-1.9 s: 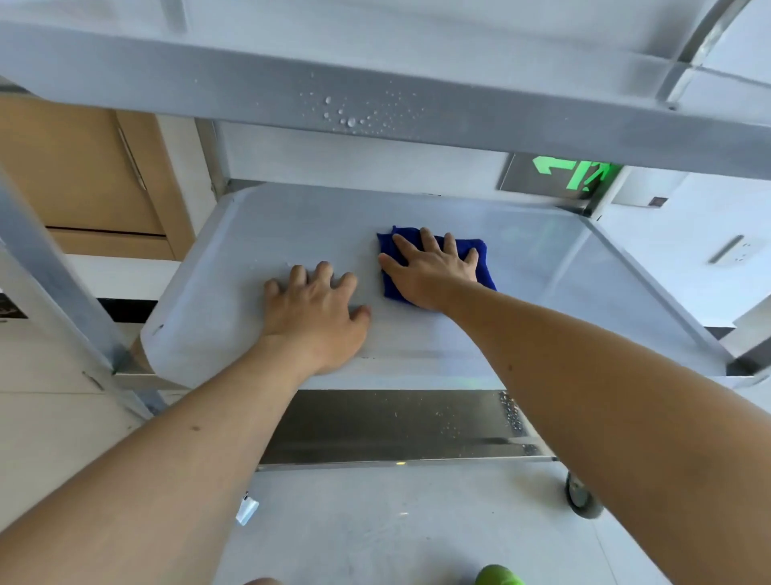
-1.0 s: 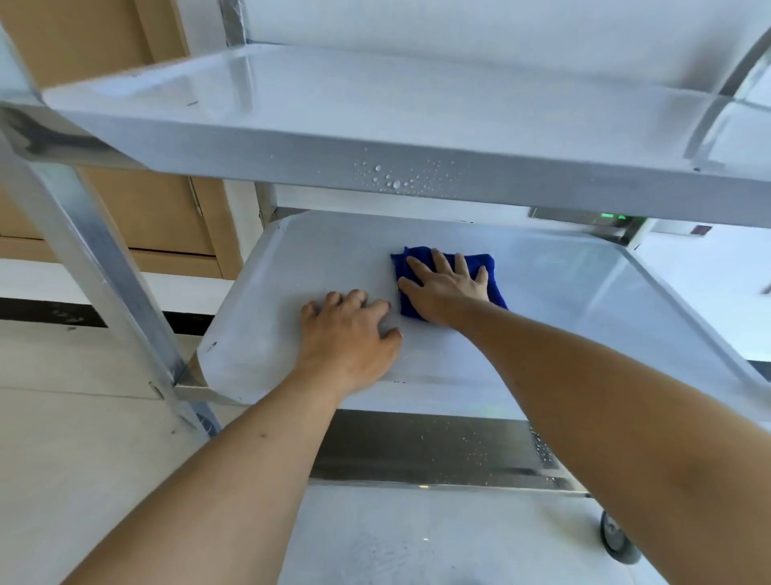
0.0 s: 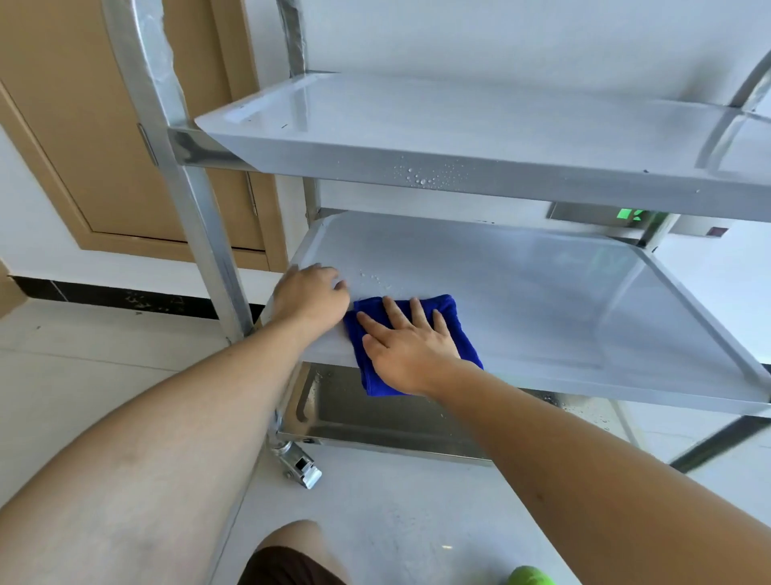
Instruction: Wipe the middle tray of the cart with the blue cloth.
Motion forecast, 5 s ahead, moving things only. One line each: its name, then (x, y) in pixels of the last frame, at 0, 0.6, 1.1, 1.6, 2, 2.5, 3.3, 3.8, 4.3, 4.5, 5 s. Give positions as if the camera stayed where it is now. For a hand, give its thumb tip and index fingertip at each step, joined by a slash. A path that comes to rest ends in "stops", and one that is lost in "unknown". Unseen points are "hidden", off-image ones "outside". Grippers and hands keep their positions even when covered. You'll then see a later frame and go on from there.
blue cloth: (412, 340) (365, 279) (352, 231) (353, 250) (359, 305) (378, 331) (352, 243) (376, 239) (486, 247) (509, 252) (591, 258)
left hand: (341, 278)/(339, 275) (310, 282)/(295, 277) (307, 281)/(293, 271) (298, 283)/(292, 286) (295, 272)/(293, 275) (297, 276)/(293, 273) (344, 298)/(329, 270) (388, 295)/(349, 273) (421, 280)/(423, 265) (509, 299)/(479, 277) (510, 297)/(475, 277)
right hand: (368, 335)/(361, 308) (326, 276)/(325, 256) (321, 226)/(323, 215) (324, 257)/(319, 241) (311, 315)/(302, 289) (329, 332)/(322, 306) (317, 239)/(322, 225) (344, 234)/(352, 222) (455, 241)/(458, 232) (479, 244)/(481, 235) (560, 248)/(563, 243)

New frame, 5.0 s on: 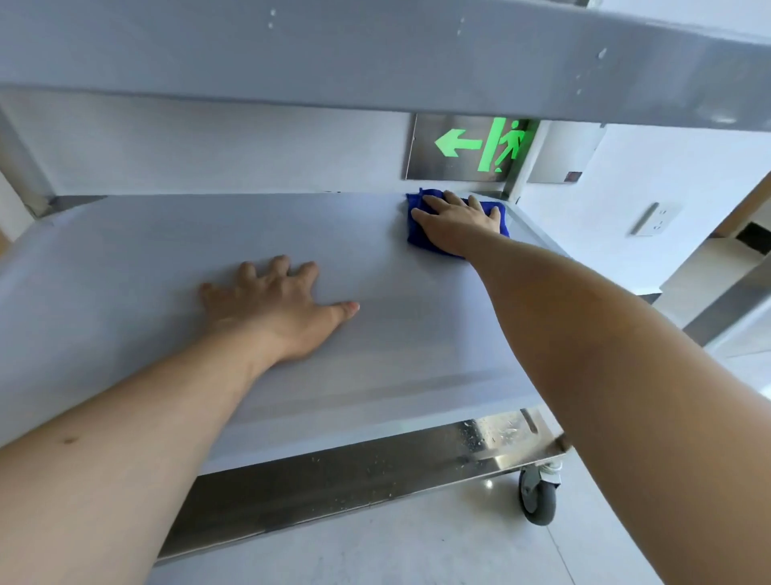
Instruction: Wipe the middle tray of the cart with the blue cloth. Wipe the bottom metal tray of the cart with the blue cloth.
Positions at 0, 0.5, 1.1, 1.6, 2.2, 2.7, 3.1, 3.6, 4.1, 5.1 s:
blue cloth: (457, 222) (521, 251) (507, 275) (310, 282) (31, 341) (67, 384) (227, 366) (524, 338) (595, 352) (244, 544)
left hand: (353, 298)/(311, 272) (352, 296)/(314, 268) (349, 297)/(311, 264) (165, 333)/(168, 309) outside outside (143, 364)/(141, 317) (428, 350)/(413, 314) (462, 416)/(453, 375) (153, 573)/(155, 531)
right hand: (420, 215)/(424, 207) (480, 238)/(486, 232) (452, 262)/(460, 250) (237, 283)/(253, 254) outside outside (128, 404)/(143, 331) (469, 328)/(476, 291) (554, 341)/(569, 307) (255, 536)/(255, 501)

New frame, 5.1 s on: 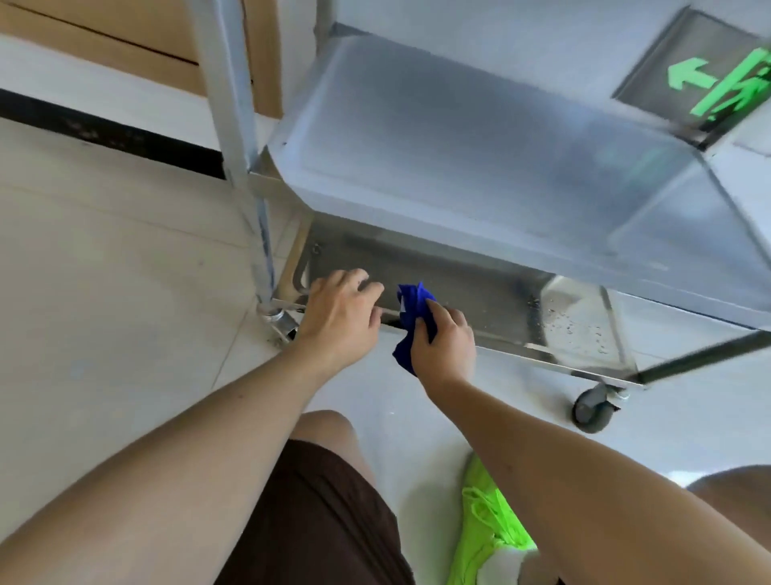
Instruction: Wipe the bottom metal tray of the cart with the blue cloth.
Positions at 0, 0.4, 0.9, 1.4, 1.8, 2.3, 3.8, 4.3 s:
blue cloth: (416, 323) (362, 296) (328, 223) (337, 239) (375, 278) (416, 245) (357, 205) (356, 216)
left hand: (374, 307)/(374, 286) (323, 263)/(317, 256) (317, 255)/(298, 243) (316, 257)/(301, 241) (347, 256)/(326, 241) (381, 251)/(363, 238) (384, 257)/(368, 235) (360, 302)/(323, 293)
right hand: (428, 320)/(427, 302) (343, 301)/(336, 278) (305, 238)/(311, 208) (318, 246)/(314, 225) (359, 282)/(353, 258) (389, 248)/(401, 225) (332, 199)/(333, 189) (339, 219)/(328, 209)

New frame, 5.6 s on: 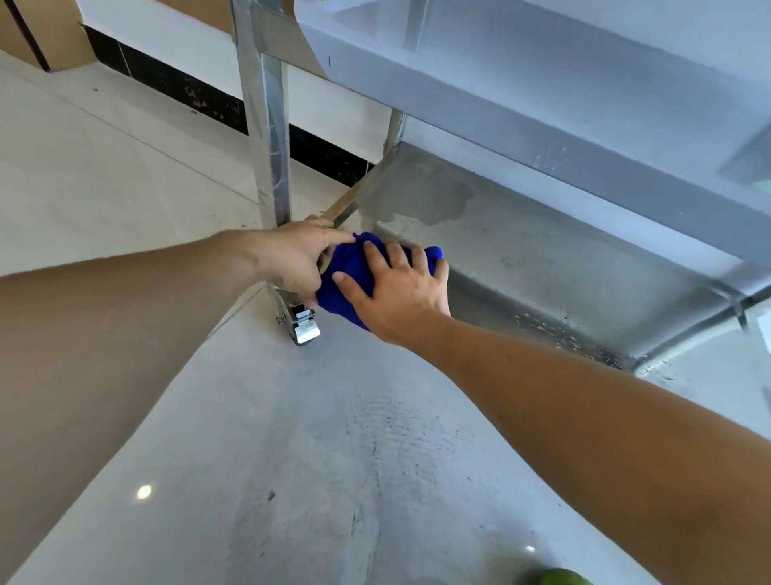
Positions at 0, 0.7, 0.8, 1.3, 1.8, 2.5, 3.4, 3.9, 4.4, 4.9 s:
blue cloth: (375, 277) (496, 322) (502, 322) (514, 282) (539, 235) (552, 278) (642, 382) (653, 321) (653, 287) (665, 366)
left hand: (316, 307)/(352, 248) (492, 247)/(473, 236) (497, 255)/(478, 251) (487, 247)/(472, 247) (507, 278)/(485, 243) (509, 279)/(480, 255) (604, 323)/(596, 308) (606, 326)/(585, 311) (609, 319)/(586, 309) (605, 316)/(583, 312)
right hand: (341, 272)/(369, 250) (471, 295)/(503, 275) (476, 300)/(502, 274) (479, 264)/(499, 242) (517, 214)/(539, 204) (528, 255)/(543, 244) (624, 367)/(630, 333) (625, 293)/(636, 283) (633, 263)/(642, 258) (635, 337)/(652, 319)

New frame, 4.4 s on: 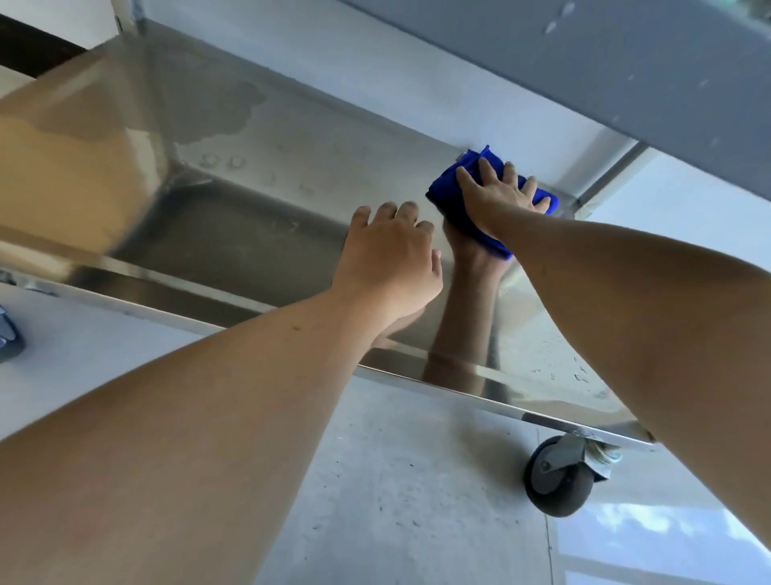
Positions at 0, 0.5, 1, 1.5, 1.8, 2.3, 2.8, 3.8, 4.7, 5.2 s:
blue cloth: (489, 200) (498, 290) (553, 353) (550, 264) (544, 232) (490, 206) (314, 156) (61, 193) (375, 266) (559, 334)
left hand: (433, 246)/(413, 236) (428, 242)/(409, 241) (506, 268)/(484, 263) (451, 247)/(423, 252) (455, 247)/(430, 248) (350, 204)/(343, 211) (192, 189)/(195, 186) outside (276, 209)/(283, 190) (371, 255)/(381, 250)
right hand: (465, 174)/(478, 168) (463, 262)/(484, 237) (522, 322)/(546, 295) (526, 236)/(541, 227) (525, 203)/(536, 202) (464, 177)/(476, 177) (259, 124)/(287, 122) outside (329, 246)/(349, 213) (526, 306)/(542, 280)

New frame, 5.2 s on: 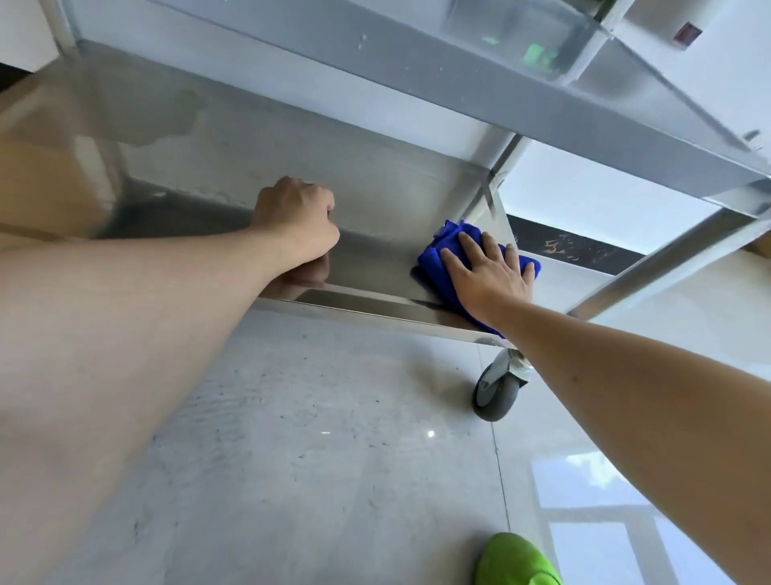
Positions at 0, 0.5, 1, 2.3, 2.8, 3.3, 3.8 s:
blue cloth: (477, 273) (420, 280) (295, 224) outside hidden hidden hidden
left hand: (316, 224)/(325, 220) (303, 226)/(310, 224) (36, 192)/(62, 152) outside unknown
right hand: (447, 252)/(461, 234) (382, 265)/(409, 251) (231, 203)/(270, 192) outside unknown

